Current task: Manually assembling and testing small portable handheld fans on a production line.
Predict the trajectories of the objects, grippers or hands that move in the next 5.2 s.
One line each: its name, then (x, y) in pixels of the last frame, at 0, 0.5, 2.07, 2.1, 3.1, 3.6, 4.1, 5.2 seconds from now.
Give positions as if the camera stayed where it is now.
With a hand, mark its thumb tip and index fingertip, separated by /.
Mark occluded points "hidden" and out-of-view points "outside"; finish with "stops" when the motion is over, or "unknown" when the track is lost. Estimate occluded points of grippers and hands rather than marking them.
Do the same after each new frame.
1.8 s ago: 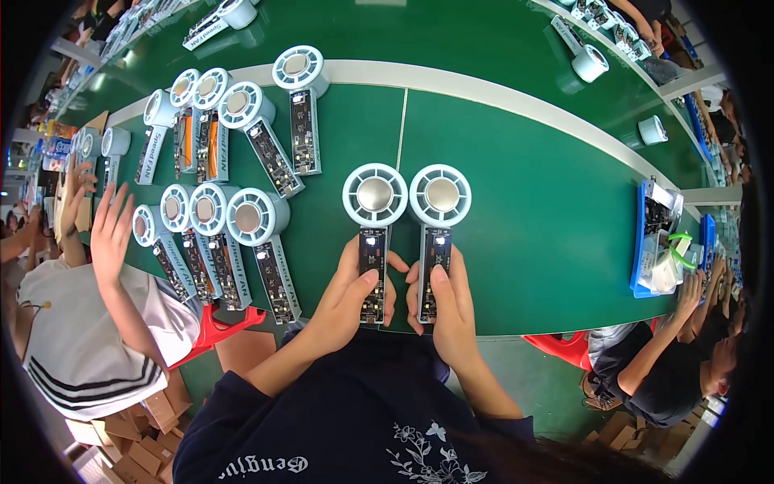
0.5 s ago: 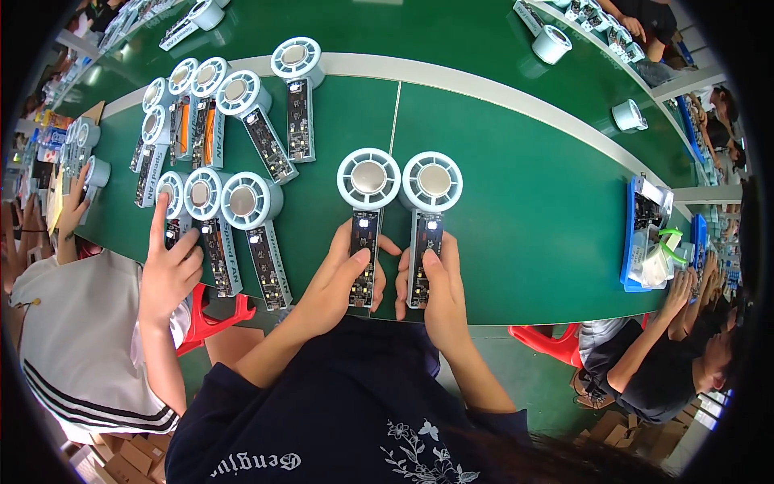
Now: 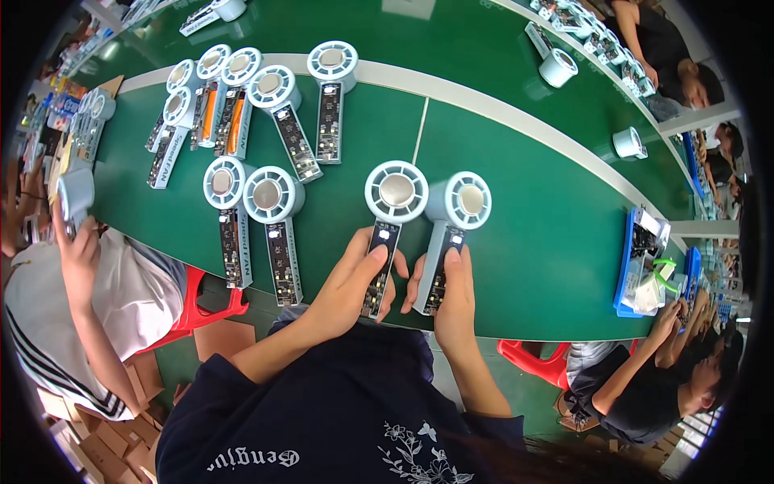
light blue handheld fan: (388, 230) (120, 138) (150, 106) stops
light blue handheld fan: (451, 236) (384, 144) (372, 111) stops
light blue handheld fan: (551, 58) (551, 58) (498, 10) (512, 15) (413, 246) (387, 232) (390, 217) (396, 220)
light blue handheld fan: (629, 144) (629, 144) (629, 144) (629, 144) (629, 144) (608, 109) (473, 222) (453, 229)
left hand: (378, 252)/(391, 236) (121, 146)/(149, 138) (140, 111)/(154, 104) (141, 114)/(155, 104) (390, 304)/(407, 269) (370, 258)/(382, 238) (373, 249)/(385, 226) (386, 253)/(395, 224)
right hand: (452, 249)/(435, 245) (400, 155)/(387, 169) (474, 28)/(487, 37) (490, 20)/(510, 26) (575, 106)/(573, 83) (573, 124)/(575, 110) (460, 242)/(445, 232) (444, 256)/(428, 238)

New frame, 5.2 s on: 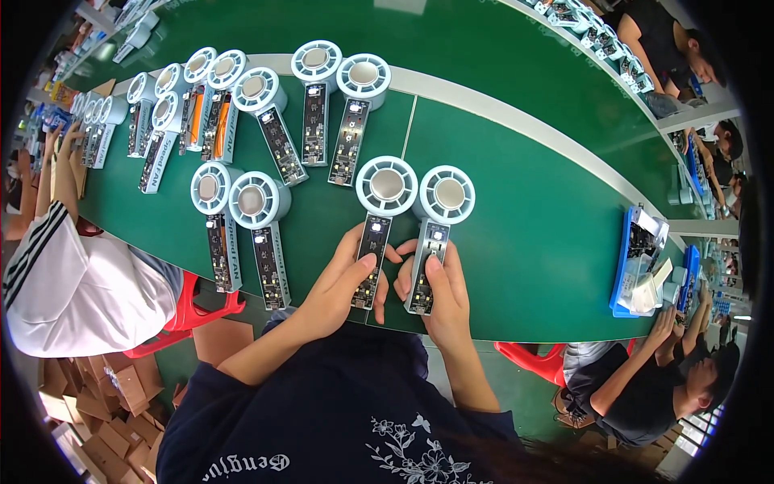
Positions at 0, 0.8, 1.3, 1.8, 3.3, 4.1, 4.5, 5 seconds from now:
light blue handheld fan: (379, 225) (377, 224) (380, 225) (376, 224) (351, 270) (165, 242) (154, 215) (150, 218)
light blue handheld fan: (437, 234) (434, 232) (437, 234) (435, 233) (443, 271) (358, 223) (192, 176) (172, 211)
left hand: (371, 257)/(381, 226) (372, 259)/(383, 227) (373, 260)/(385, 229) (370, 258)/(383, 228) (318, 278)/(372, 292) (153, 265)/(185, 240) (143, 232)/(165, 216) (150, 233)/(164, 220)
right hand: (431, 259)/(415, 241) (434, 258)/(415, 240) (436, 260)/(415, 240) (435, 259)/(414, 239) (466, 280)/(423, 267) (386, 233)/(350, 217) (220, 161)/(199, 183) (161, 237)/(177, 224)

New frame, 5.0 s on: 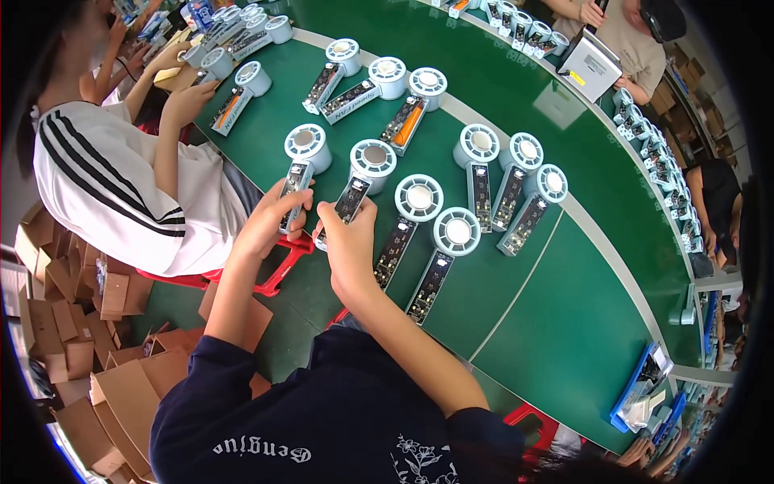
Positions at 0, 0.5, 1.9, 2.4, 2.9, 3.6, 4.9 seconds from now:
light blue handheld fan: (300, 173) (315, 161) (313, 167) stops
light blue handheld fan: hidden hidden (686, 289) (679, 293) (689, 265) (549, 297) (544, 291)
left hand: (302, 188)/(313, 184) (318, 195)/(313, 173) (494, 338)/(509, 341) (488, 336)/(504, 337) (500, 337)/(516, 339) (507, 299)/(521, 305) (511, 315)/(510, 291)
right hand: (325, 201)/(337, 198) (320, 206)/(346, 187) (670, 287)/(669, 300) (685, 282)/(685, 314) (680, 252)/(686, 249) (544, 311)/(549, 245) unknown

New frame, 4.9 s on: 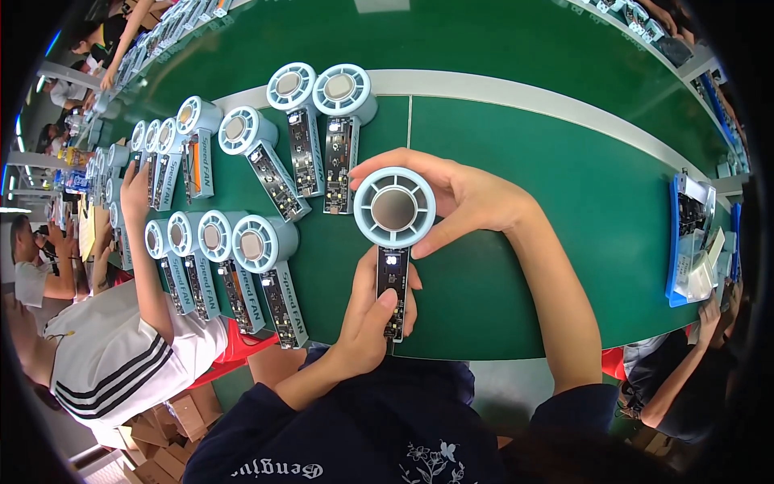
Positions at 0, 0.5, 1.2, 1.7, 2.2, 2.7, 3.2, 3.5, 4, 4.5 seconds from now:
light blue handheld fan: (393, 246) (398, 243) (396, 248) (394, 251) (395, 249) (394, 259) (388, 257) (381, 257) stops

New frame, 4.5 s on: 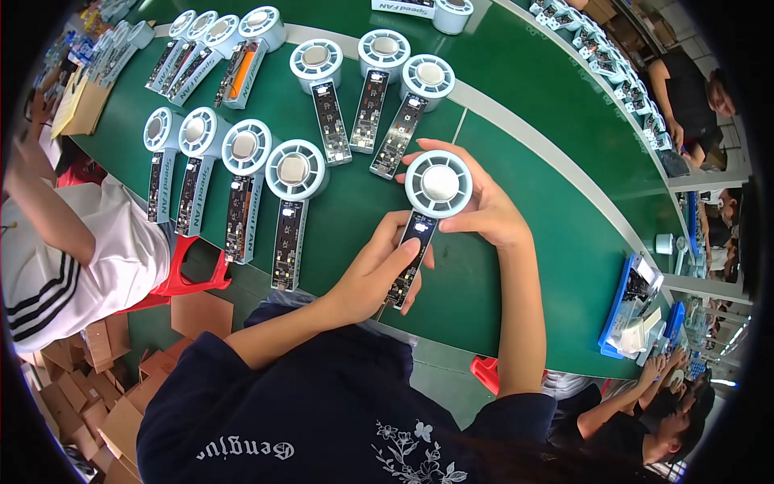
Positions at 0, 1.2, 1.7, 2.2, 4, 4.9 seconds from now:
light blue handheld fan: (424, 221) (421, 222) (421, 222) (420, 221) (439, 262) (456, 296)
light blue handheld fan: (293, 207) (293, 207) (293, 207) (293, 207) (295, 198) (312, 260)
right hand: (440, 233)/(424, 143) (440, 233)/(424, 138) (439, 232)/(421, 141) (440, 232)/(423, 141) (437, 280)/(450, 230) (448, 313)/(461, 272)

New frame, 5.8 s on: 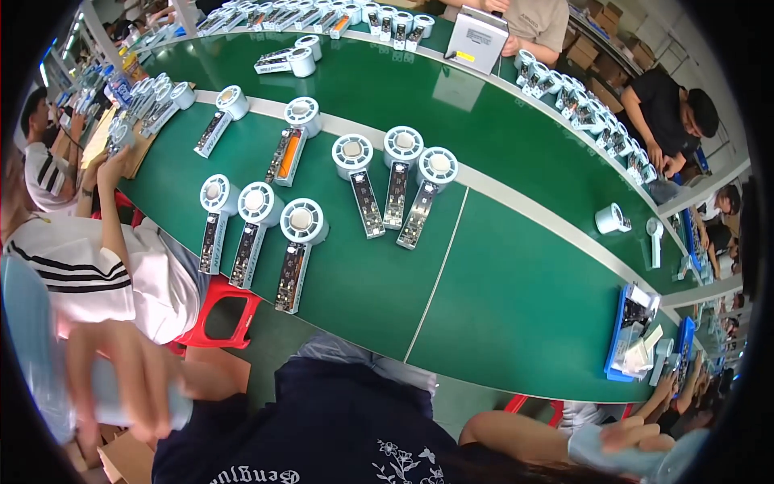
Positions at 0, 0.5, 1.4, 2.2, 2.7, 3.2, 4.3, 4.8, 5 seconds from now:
light blue handheld fan: (635, 454) hidden (648, 429) (467, 310) (463, 310) (412, 319) (194, 90) (163, 117) (154, 148)
light blue handheld fan: (73, 381) (77, 387) (135, 242) (392, 298) (385, 291) (389, 283) (206, 95) (173, 124) (169, 163)
left hand: (98, 417)/(86, 394) (62, 369)/(67, 384) (235, 351)/(221, 192) (371, 327)/(383, 291) (368, 321)/(379, 293) (398, 345)/(394, 306) (209, 98)/(203, 88) (174, 135)/(166, 122) (168, 175)/(164, 165)

